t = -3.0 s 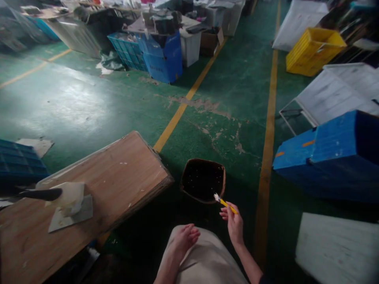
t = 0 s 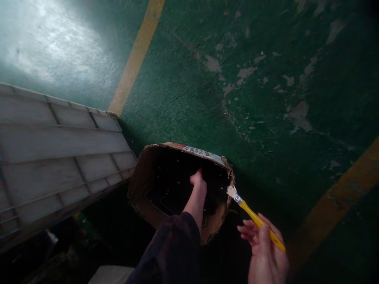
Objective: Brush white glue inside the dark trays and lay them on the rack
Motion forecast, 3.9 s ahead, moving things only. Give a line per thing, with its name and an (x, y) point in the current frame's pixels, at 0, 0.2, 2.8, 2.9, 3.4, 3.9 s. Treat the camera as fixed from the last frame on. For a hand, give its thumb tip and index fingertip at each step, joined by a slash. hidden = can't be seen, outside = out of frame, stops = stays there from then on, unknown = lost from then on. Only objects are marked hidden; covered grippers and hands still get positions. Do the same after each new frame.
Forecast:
stack of dark trays: (188, 185) (191, 186) hidden hidden hidden outside
left hand: (200, 162)/(199, 164) (197, 170)/(195, 171) unknown
right hand: (264, 222)/(258, 214) (272, 225)/(267, 216) unknown

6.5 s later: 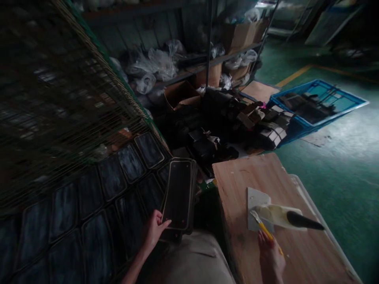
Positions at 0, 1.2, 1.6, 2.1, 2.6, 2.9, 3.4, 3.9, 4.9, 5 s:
yellow-handled brush: (265, 230) (180, 179) (170, 228) (176, 178) (167, 186) (168, 184) (162, 228) (176, 170) (181, 218) (178, 219)
dark rectangular tray: (178, 195) (170, 197) (170, 196) (170, 195) (169, 196) (168, 196) (171, 194) (171, 196) stops
left hand: (171, 218)/(162, 219) (163, 218)/(160, 220) stops
right hand: (270, 233)/(267, 233) (180, 185)/(179, 181) (173, 236)/(171, 233) (178, 181)/(177, 178) (168, 186)/(168, 184) (167, 187)/(167, 184) (164, 227)/(167, 226) (177, 175)/(177, 172) (182, 225)/(183, 220) (181, 223)/(182, 219)

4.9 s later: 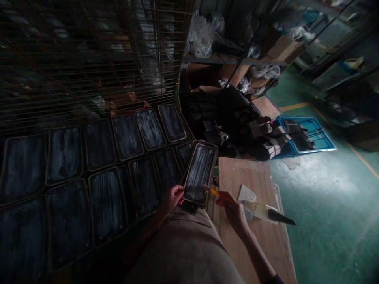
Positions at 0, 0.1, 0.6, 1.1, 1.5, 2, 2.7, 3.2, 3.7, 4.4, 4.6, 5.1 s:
yellow-handled brush: (217, 194) (214, 194) (200, 190) (235, 179) (226, 179) (223, 178) (221, 159) (212, 168) (201, 199) (215, 153) (203, 175) (211, 153)
dark rectangular tray: (200, 174) (199, 174) (200, 174) (198, 178) (143, 184) stops
left hand: (187, 191)/(184, 190) (187, 191)/(185, 190) (186, 192)/(185, 190) (180, 195)/(183, 187) (132, 209)/(134, 200) (132, 215)/(132, 211) (162, 203)/(162, 200) (181, 186)/(177, 188) stops
right hand: (221, 199)/(216, 196) (220, 197)/(215, 194) (206, 194)/(202, 191) (236, 186)/(235, 178) (228, 185)/(229, 177) (225, 183)/(225, 176) (221, 166)/(218, 161) (213, 173)/(210, 170) (207, 204)/(201, 202) (218, 161)/(215, 158) (205, 181)/(201, 179) (214, 158)/(210, 155)

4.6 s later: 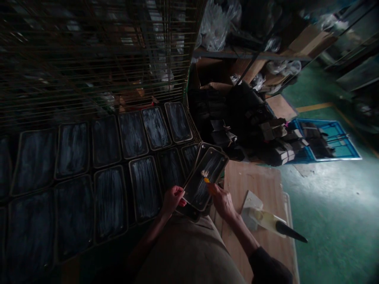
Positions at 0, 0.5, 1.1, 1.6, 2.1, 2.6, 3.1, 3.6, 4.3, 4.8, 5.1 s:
yellow-handled brush: (208, 182) (219, 159) (199, 201) (210, 198) (224, 192) (224, 172) (222, 179) (198, 201) (224, 192) (226, 193) (227, 194)
dark rectangular tray: (204, 178) (204, 179) (205, 178) (205, 179) (206, 179) (206, 178) (204, 179) (206, 177) (208, 181) (187, 172) (174, 175)
stack of dark trays: (200, 184) (200, 184) (200, 184) (200, 184) (200, 184) (200, 184) (200, 184) (200, 184) (204, 184) (207, 183) (208, 182)
left hand: (186, 190)/(183, 191) (186, 190)/(183, 191) (184, 191)/(183, 191) (185, 191)/(183, 191) (186, 192)/(184, 190) (183, 193)/(184, 190) (185, 193)/(184, 190) (186, 192)/(184, 190) (191, 197)/(193, 192) (171, 194)/(173, 188) (164, 197)/(164, 190)
right hand: (210, 189)/(206, 186) (221, 165)/(217, 161) (203, 205)/(198, 202) (215, 201)/(210, 199) (229, 193)/(226, 191) (226, 180)/(223, 174) (225, 185)/(221, 180) (203, 204)/(199, 203) (220, 191)/(223, 194) unknown

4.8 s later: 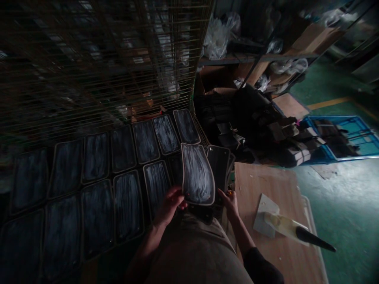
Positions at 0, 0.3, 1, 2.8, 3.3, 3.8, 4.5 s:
yellow-handled brush: (237, 195) (239, 195) (241, 197) (290, 231) (288, 230) (285, 229) (287, 233)
dark rectangular tray: (197, 174) (185, 178) (185, 180) hidden hidden hidden hidden
stack of dark trays: (217, 185) (219, 185) (223, 184) (255, 190) (249, 189) stops
left hand: (184, 195)/(185, 190) (177, 198)/(177, 192) (183, 206)/(179, 204) (264, 191)/(257, 189) (249, 189)/(249, 186) (245, 201)/(244, 200) (248, 202)/(245, 201)

